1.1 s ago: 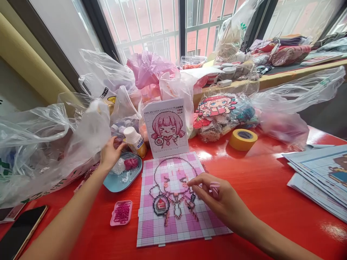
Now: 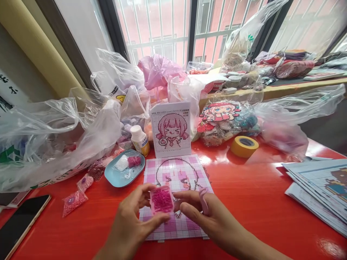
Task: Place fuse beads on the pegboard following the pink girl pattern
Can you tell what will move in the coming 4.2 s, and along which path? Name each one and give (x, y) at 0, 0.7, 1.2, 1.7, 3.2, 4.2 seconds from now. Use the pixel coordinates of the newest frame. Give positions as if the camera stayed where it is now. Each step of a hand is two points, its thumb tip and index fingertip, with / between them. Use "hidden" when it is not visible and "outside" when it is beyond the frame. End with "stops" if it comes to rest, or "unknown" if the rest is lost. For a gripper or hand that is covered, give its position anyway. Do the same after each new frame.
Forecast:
small pink bead tray: (162, 200) (171, 209) (142, 183) (144, 182) (154, 194) (141, 186)
pink tweezers: (204, 201) (196, 193) (225, 163) (224, 161) stops
left hand: (166, 212)/(156, 188) (170, 190)/(180, 190) (139, 167)/(152, 172) (142, 169)/(151, 171) (148, 173)/(160, 178) (144, 171)/(156, 175)
right hand: (179, 203)/(169, 209) (176, 198)/(167, 218) (211, 161)/(208, 166) (212, 163)/(214, 171) (210, 162)/(209, 168) (210, 162)/(214, 173)

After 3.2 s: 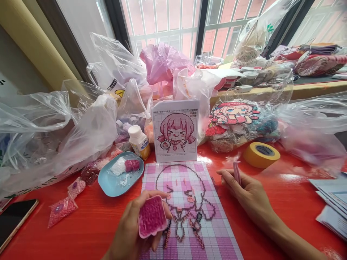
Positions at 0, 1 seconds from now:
small pink bead tray: (152, 216) (136, 204)
right hand: (221, 174)/(218, 179) (221, 174)/(225, 187)

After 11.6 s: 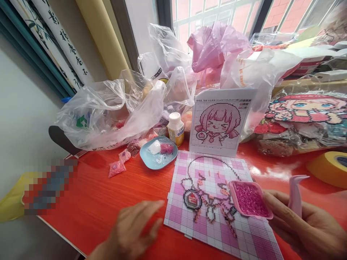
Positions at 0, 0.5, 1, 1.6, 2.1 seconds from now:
small pink bead tray: (250, 199) (240, 210) (232, 218) (211, 200) (211, 199)
pink tweezers: (295, 195) (284, 201) (272, 210) (289, 199) (288, 197)
left hand: (154, 220)/(163, 205) (215, 177)/(250, 210) (213, 186)/(251, 207) (208, 178)/(227, 191) (202, 171)/(226, 184)
right hand: (260, 197)/(254, 200) (248, 203)/(242, 212) (238, 211)/(230, 210) (256, 190)/(243, 196) (254, 191)/(244, 200)

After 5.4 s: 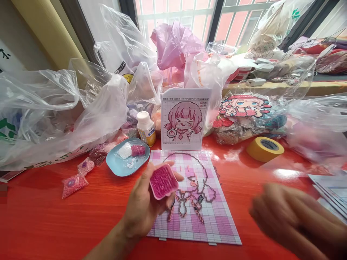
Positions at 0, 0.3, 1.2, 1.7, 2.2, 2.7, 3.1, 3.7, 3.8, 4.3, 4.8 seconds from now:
small pink bead tray: (163, 181) (166, 184) (174, 190) (173, 189) (169, 192) (165, 191) (170, 200) (173, 204) (164, 194) (172, 194) (169, 182)
left hand: (155, 162)/(172, 163) (155, 161)/(171, 165) (165, 167)/(181, 172) (163, 167)/(180, 171) (165, 170)/(186, 178) (160, 166)/(180, 176) (161, 168)/(182, 182) (165, 171)/(186, 186) (162, 169)/(184, 183) (165, 169)/(184, 177) (164, 169)/(177, 167)
right hand: (254, 189)/(247, 195) (241, 162)/(233, 168) (237, 166)/(233, 177) (238, 167)/(234, 178) (237, 167)/(236, 181) stops

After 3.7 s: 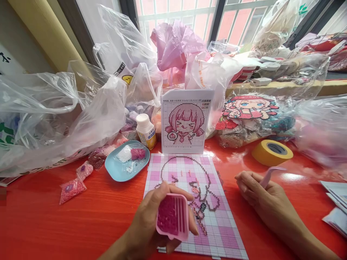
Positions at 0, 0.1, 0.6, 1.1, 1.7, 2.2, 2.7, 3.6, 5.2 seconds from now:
small pink bead tray: (173, 216) (163, 204) (172, 203) (169, 189) (160, 189) (165, 193) (181, 205) (193, 219) (174, 204)
pink tweezers: (267, 177) (267, 177) (267, 177) (266, 176) (266, 177) (266, 177) (257, 180) (229, 217) hidden
left hand: (164, 178)/(187, 196) (161, 177)/(184, 192) (165, 175)/(185, 185) (163, 176)/(177, 172) (158, 170)/(175, 171) (155, 168)/(173, 172) (169, 179)/(192, 184) (180, 194)/(201, 193) (173, 185)/(191, 191)
right hand: (241, 174)/(243, 189) (241, 174)/(242, 188) (241, 174)/(241, 187) (241, 174)/(243, 190) (241, 174)/(241, 188) (240, 174)/(241, 188) (240, 177)/(229, 177) (241, 219)/(232, 211) unknown

